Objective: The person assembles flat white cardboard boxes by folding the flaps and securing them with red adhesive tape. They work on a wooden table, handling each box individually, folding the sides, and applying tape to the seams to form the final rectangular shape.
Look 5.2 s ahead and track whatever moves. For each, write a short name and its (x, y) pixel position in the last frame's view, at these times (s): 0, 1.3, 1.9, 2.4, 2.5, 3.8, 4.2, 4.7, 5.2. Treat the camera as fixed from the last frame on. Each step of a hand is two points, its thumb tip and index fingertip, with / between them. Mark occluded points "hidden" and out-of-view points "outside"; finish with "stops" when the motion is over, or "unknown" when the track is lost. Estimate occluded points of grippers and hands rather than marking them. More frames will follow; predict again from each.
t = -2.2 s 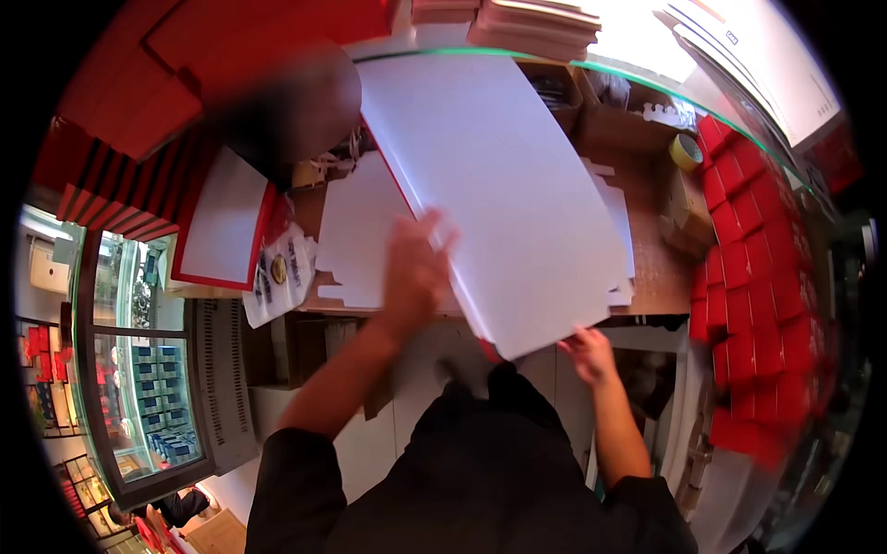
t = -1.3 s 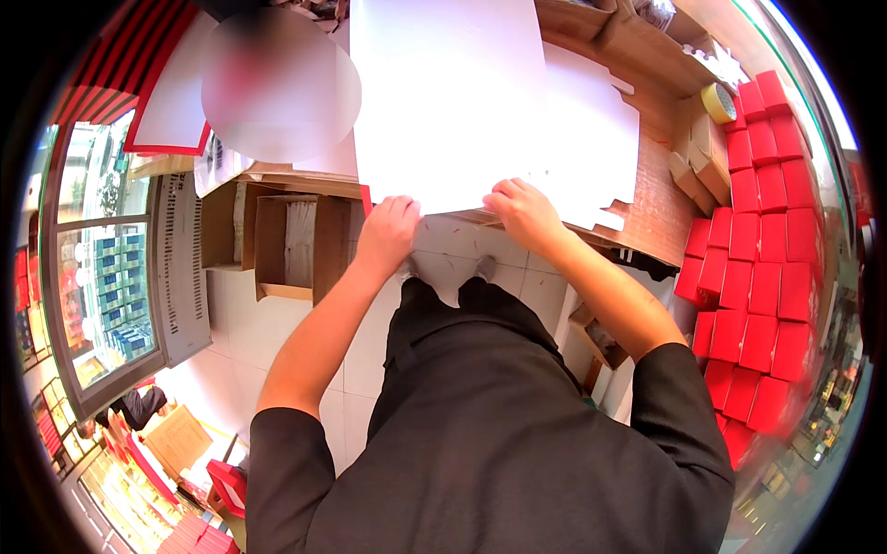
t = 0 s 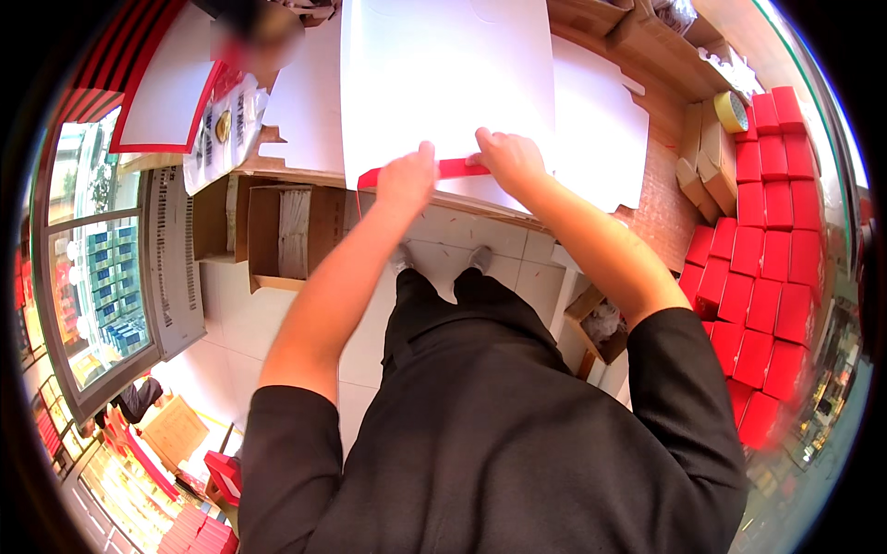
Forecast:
white and red cardboard box blank: (446, 69) (449, 38) (513, 66) (493, 119) (489, 117) (491, 106) (497, 109) (506, 109) (475, 93)
left hand: (436, 166)/(421, 166) (405, 162)/(395, 175) (456, 260)/(465, 217) (355, 186)/(367, 165) (356, 180)/(367, 159) (372, 166)/(364, 158) (377, 162)/(386, 156) (400, 149)/(382, 156) (351, 155)/(348, 145)
right hand: (472, 159)/(489, 149) (535, 53)/(543, 54) (528, 206)/(525, 195) (433, 205)/(426, 209) (438, 213)/(447, 198) (541, 203)/(543, 196) (533, 169)/(547, 157) (586, 187)/(590, 196) (583, 175)/(591, 188)

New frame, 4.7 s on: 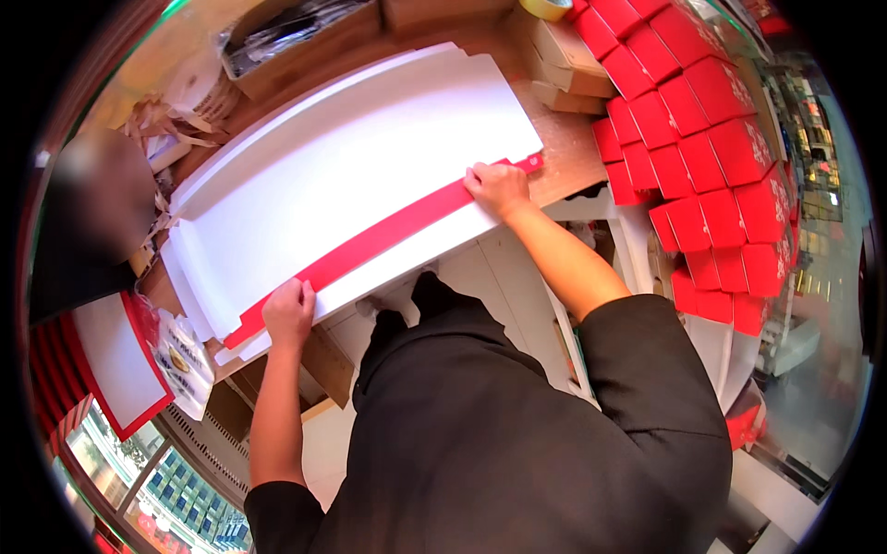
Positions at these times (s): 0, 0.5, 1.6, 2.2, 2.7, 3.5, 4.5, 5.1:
white and red cardboard box blank: (353, 180) (318, 194) (293, 214) (315, 196) (332, 186) (303, 203) (294, 212) (299, 205)
left hand: (306, 283)/(298, 298) (277, 316)/(268, 313) (261, 327)/(255, 325) (323, 275)/(311, 280) (319, 271)/(313, 277) (283, 306)/(270, 305) (271, 301)/(258, 304) (251, 311)/(239, 314)
right hand: (469, 180)/(479, 184) (458, 178)/(472, 182) (328, 289)/(322, 288) (357, 250)/(365, 247) (442, 208)/(459, 202) (368, 247)/(369, 242) (316, 265)/(327, 263) (313, 268)/(324, 266)

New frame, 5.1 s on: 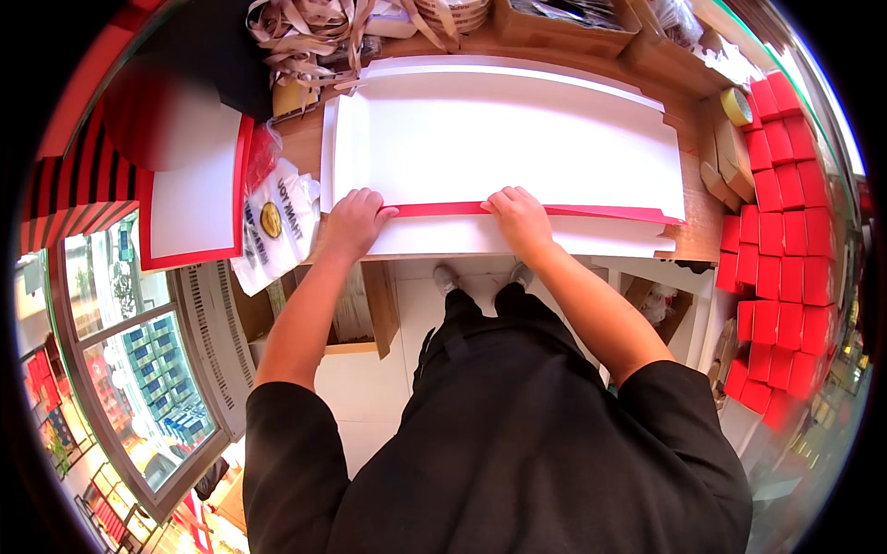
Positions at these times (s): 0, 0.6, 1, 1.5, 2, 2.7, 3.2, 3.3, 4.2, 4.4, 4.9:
white and red cardboard box blank: (506, 143) (520, 148) (528, 149) (541, 145) (542, 149) (542, 146) (543, 147) (543, 143) (531, 146) (543, 147) (467, 115)
left hand: (394, 210)/(376, 206) (430, 205)/(412, 181) (432, 193)/(407, 156) unknown
right hand: (486, 203)/(497, 207) (492, 205)/(505, 208) (522, 207)/(539, 210) (591, 219)/(607, 225) (610, 212)/(632, 191) (471, 198)/(489, 157) (607, 201)/(633, 175) (611, 198)/(637, 175) (667, 189)/(676, 183) (693, 194)/(691, 191) (581, 244)/(574, 245)

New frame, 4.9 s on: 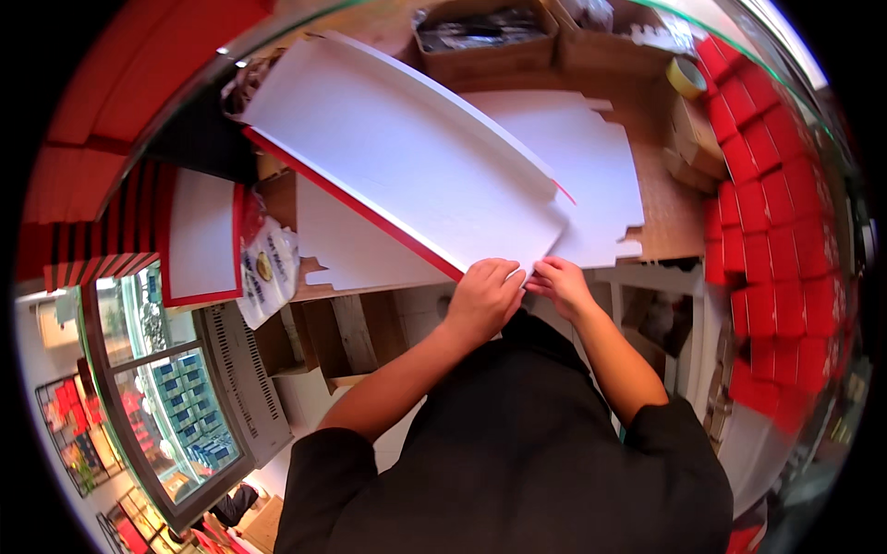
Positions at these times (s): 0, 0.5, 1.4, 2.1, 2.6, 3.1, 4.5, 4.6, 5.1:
white and red cardboard box blank: (402, 159) (422, 171) (411, 174) (410, 175) (400, 168) (400, 170) (391, 197) (394, 203) (383, 217)
left hand: (518, 298)/(523, 272) (503, 289)/(494, 277) (464, 275)/(465, 268) (457, 280)/(456, 273) (444, 252)/(440, 247) (461, 248)/(456, 259) (441, 310)/(436, 286) (439, 312)/(434, 291) (428, 330)/(423, 320)
right hand: (538, 261)/(532, 263) (537, 261)/(531, 247) (509, 229)/(508, 227) (517, 222)/(514, 221) (480, 188)/(472, 184) (470, 227)/(489, 221) (521, 253)/(510, 224) (520, 252)/(511, 223) (521, 277)/(496, 262)

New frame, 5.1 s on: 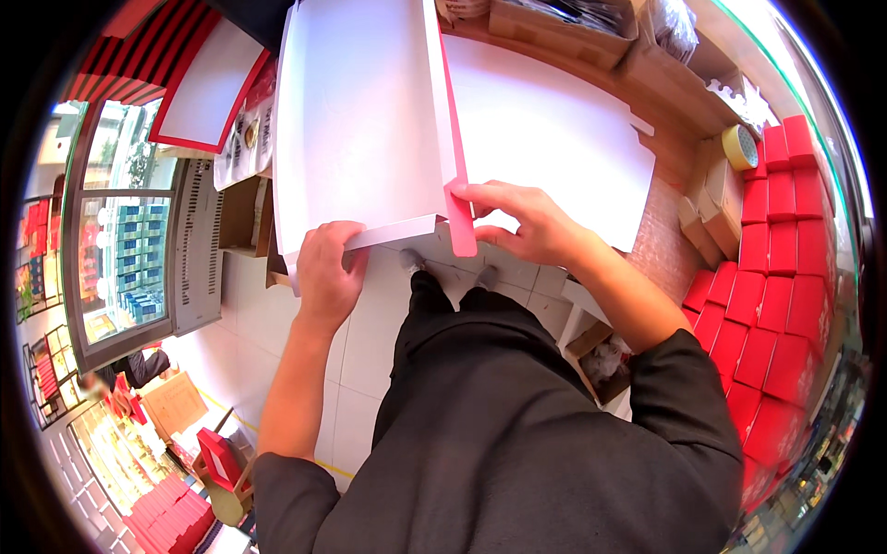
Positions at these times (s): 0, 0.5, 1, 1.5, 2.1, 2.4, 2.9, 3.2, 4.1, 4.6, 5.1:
white and red cardboard box blank: (367, 111) (373, 109) (373, 111) (382, 118) (373, 114) (391, 119) (408, 107) (407, 113) (407, 99) (402, 94) (417, 79)
left hand: (364, 245)/(360, 228) (358, 247)/(361, 229) (380, 243)/(395, 229) (403, 305)/(401, 289) (322, 236)/(333, 238) (351, 250)/(351, 239) (379, 221)/(381, 219) (382, 220)/(381, 224) (388, 210)/(390, 202) (394, 221)/(387, 216) (450, 212)/(442, 210)
right hand: (477, 230)/(457, 199) (480, 213)/(467, 199) (479, 226)/(478, 212) (517, 204)/(504, 190) (517, 210)/(503, 194) (523, 208)/(507, 198) (509, 192)/(510, 191) (505, 189)/(503, 187) (493, 180)/(484, 180) (490, 192)/(490, 188) (467, 207)/(462, 204)

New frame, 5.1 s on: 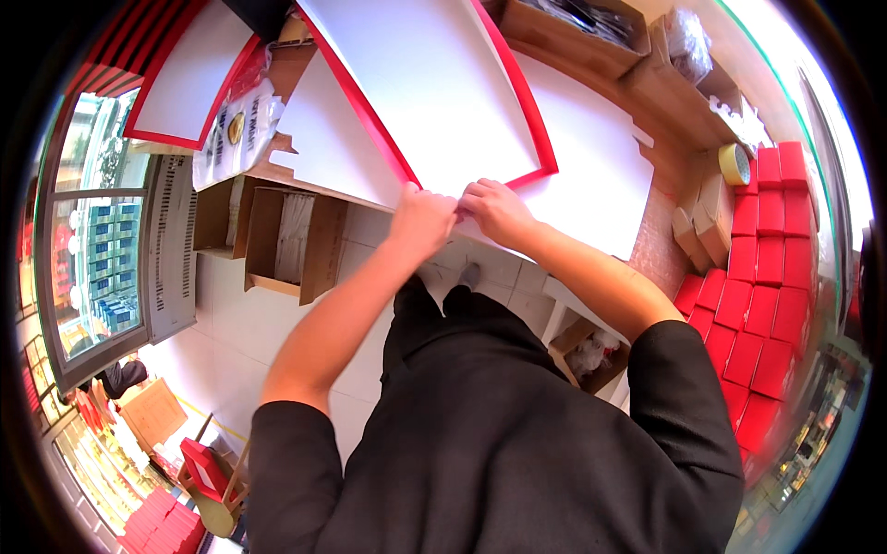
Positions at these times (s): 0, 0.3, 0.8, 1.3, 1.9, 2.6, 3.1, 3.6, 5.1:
white and red cardboard box blank: (423, 76) (423, 83) (430, 78) (430, 76) (381, 81) (383, 102) (384, 70) (468, 104) (459, 94)
left hand: (453, 218)/(444, 216) (416, 214)/(429, 204) (416, 219)/(425, 216) (441, 227)/(436, 217) (411, 205)/(413, 202) (414, 207)/(417, 202) (419, 215)/(425, 209) (374, 291)/(379, 283) (406, 241)/(409, 228)
right hand: (470, 213)/(464, 210) (466, 212)/(462, 210) (465, 211)/(462, 211) (468, 213)/(463, 211) (440, 218)/(430, 204) (481, 204)/(476, 187) (466, 80)/(472, 70) (524, 171)/(513, 159) (577, 178)/(572, 170)

